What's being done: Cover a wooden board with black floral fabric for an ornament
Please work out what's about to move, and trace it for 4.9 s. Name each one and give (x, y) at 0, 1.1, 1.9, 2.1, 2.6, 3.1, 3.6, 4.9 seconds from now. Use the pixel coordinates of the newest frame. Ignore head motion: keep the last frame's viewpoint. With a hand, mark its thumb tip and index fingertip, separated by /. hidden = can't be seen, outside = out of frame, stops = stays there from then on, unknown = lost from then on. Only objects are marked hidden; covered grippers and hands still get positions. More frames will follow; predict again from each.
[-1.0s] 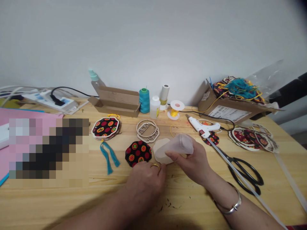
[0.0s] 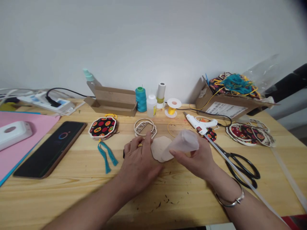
translucent glue squeeze bottle: (182, 144) (181, 145) (188, 138) (193, 134) (182, 138) (183, 137) (183, 138) (194, 119)
black floral fabric piece: (129, 149) (129, 149) (129, 149) (129, 149) (129, 149) (129, 149) (129, 149) (138, 154)
left hand: (160, 162)/(154, 130) (157, 160)/(154, 131) (157, 160)/(154, 131) (157, 160)/(154, 131) (157, 160)/(154, 130) (157, 160)/(154, 130) (157, 160)/(154, 131) (133, 146)/(134, 147)
right hand: (172, 149)/(180, 147) (172, 151)/(177, 148) (179, 143)/(183, 142) (183, 136)/(189, 136) (172, 142)/(178, 138) (174, 141)/(180, 141) (174, 141)/(179, 139) (192, 127)/(190, 115)

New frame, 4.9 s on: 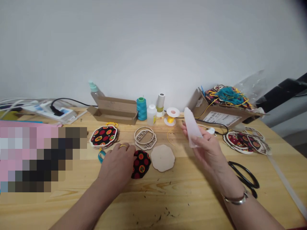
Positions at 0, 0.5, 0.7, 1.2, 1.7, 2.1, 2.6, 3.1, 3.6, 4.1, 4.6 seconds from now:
translucent glue squeeze bottle: (192, 128) (191, 130) (186, 131) stops
black floral fabric piece: (139, 164) (141, 152) (142, 151) (154, 162) (157, 156) (161, 154) (162, 151) (162, 160) (162, 155) stops
left hand: (134, 155)/(135, 156) (136, 147)/(136, 147) (141, 145)/(140, 140) (150, 152)/(148, 152) (151, 153)/(150, 153) (150, 162)/(162, 170) (149, 160)/(161, 165) (154, 154)/(154, 152) (155, 151)/(154, 150) (155, 152)/(154, 155) (154, 153)/(153, 156)
right hand: (191, 136)/(188, 124) (188, 135)/(184, 128) (182, 137)/(183, 136) (179, 135)/(187, 138) (177, 144)/(174, 159) (171, 148)/(171, 155) (172, 148)/(172, 153) (174, 145)/(168, 146) (169, 149)/(172, 157) (170, 148)/(172, 155) (172, 149)/(172, 152)

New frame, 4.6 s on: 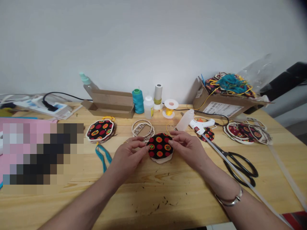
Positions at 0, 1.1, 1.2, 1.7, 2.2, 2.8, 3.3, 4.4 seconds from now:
black floral fabric piece: (160, 146) (160, 150) stops
left hand: (151, 146)/(150, 149) (151, 151)/(149, 158) (151, 151)/(149, 158) (150, 153)/(148, 160) (150, 153)/(147, 161) (149, 152)/(147, 156) (154, 159)/(156, 155) (155, 158)/(156, 156)

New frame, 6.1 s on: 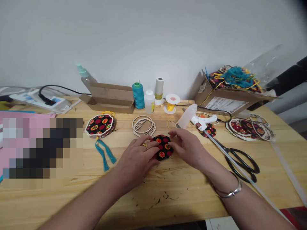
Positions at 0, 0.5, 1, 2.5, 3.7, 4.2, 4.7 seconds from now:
left hand: (158, 158)/(161, 150) (158, 158)/(162, 149) (159, 158)/(161, 150) (147, 146)/(149, 136) (157, 163)/(154, 130) stops
right hand: (171, 142)/(169, 135) (165, 156)/(167, 129) (166, 157)/(166, 129) (164, 156)/(164, 133) (166, 158)/(156, 159) stops

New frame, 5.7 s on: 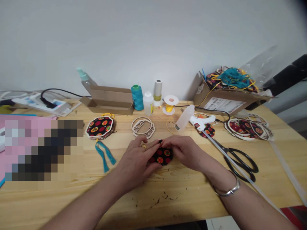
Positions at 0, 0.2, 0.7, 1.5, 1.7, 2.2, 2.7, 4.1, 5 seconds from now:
black floral fabric piece: (161, 153) (162, 153) (160, 153) (160, 153) (160, 153) (161, 153) (158, 150) (153, 161) (155, 159)
plain scalloped wooden board: hidden hidden hidden hidden hidden hidden (157, 139) (154, 161) (155, 160)
left hand: (158, 164)/(162, 143) (157, 164)/(161, 143) (148, 144)/(154, 140) (157, 159)/(157, 156) (156, 157)/(156, 155) (155, 156)/(159, 151) (155, 153)/(157, 145) (157, 156)/(158, 151) (160, 155)/(160, 153)
right hand: (174, 147)/(161, 149) (174, 147)/(161, 149) (173, 142)/(165, 140) (169, 151)/(158, 150) (168, 152)/(158, 150) (168, 148)/(160, 143) (168, 144)/(163, 137) (161, 182)/(152, 140) (160, 149)/(165, 153)

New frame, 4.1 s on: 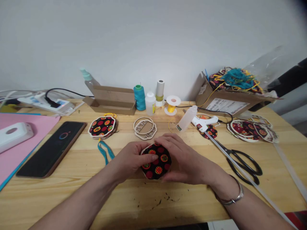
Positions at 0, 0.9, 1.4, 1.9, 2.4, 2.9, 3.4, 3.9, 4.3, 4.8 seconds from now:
black floral fabric piece: (156, 162) (158, 160) (157, 166) (157, 169) (157, 170) (157, 167) (157, 172) (159, 170) (156, 156) (157, 164)
plain scalloped wooden board: (156, 162) (158, 160) (157, 166) (156, 168) (157, 169) (156, 167) (157, 171) (158, 170) (155, 155) (156, 163)
left hand: (159, 156)/(161, 151) (162, 156)/(162, 153) (163, 156)/(161, 159) (162, 159)/(159, 165) (162, 161)/(160, 166) (162, 158)/(162, 160) (163, 163)/(161, 167) (164, 162)/(162, 166) (159, 147)/(161, 145) (162, 150)/(162, 149)
right hand: (163, 183)/(154, 141) (162, 150)/(167, 154) (166, 152)/(161, 148) (164, 158)/(162, 157) (166, 154)/(163, 153) (170, 144)/(171, 147) (165, 161)/(161, 158) (173, 145)/(169, 147) (164, 146)/(163, 150) (164, 153)/(164, 157)

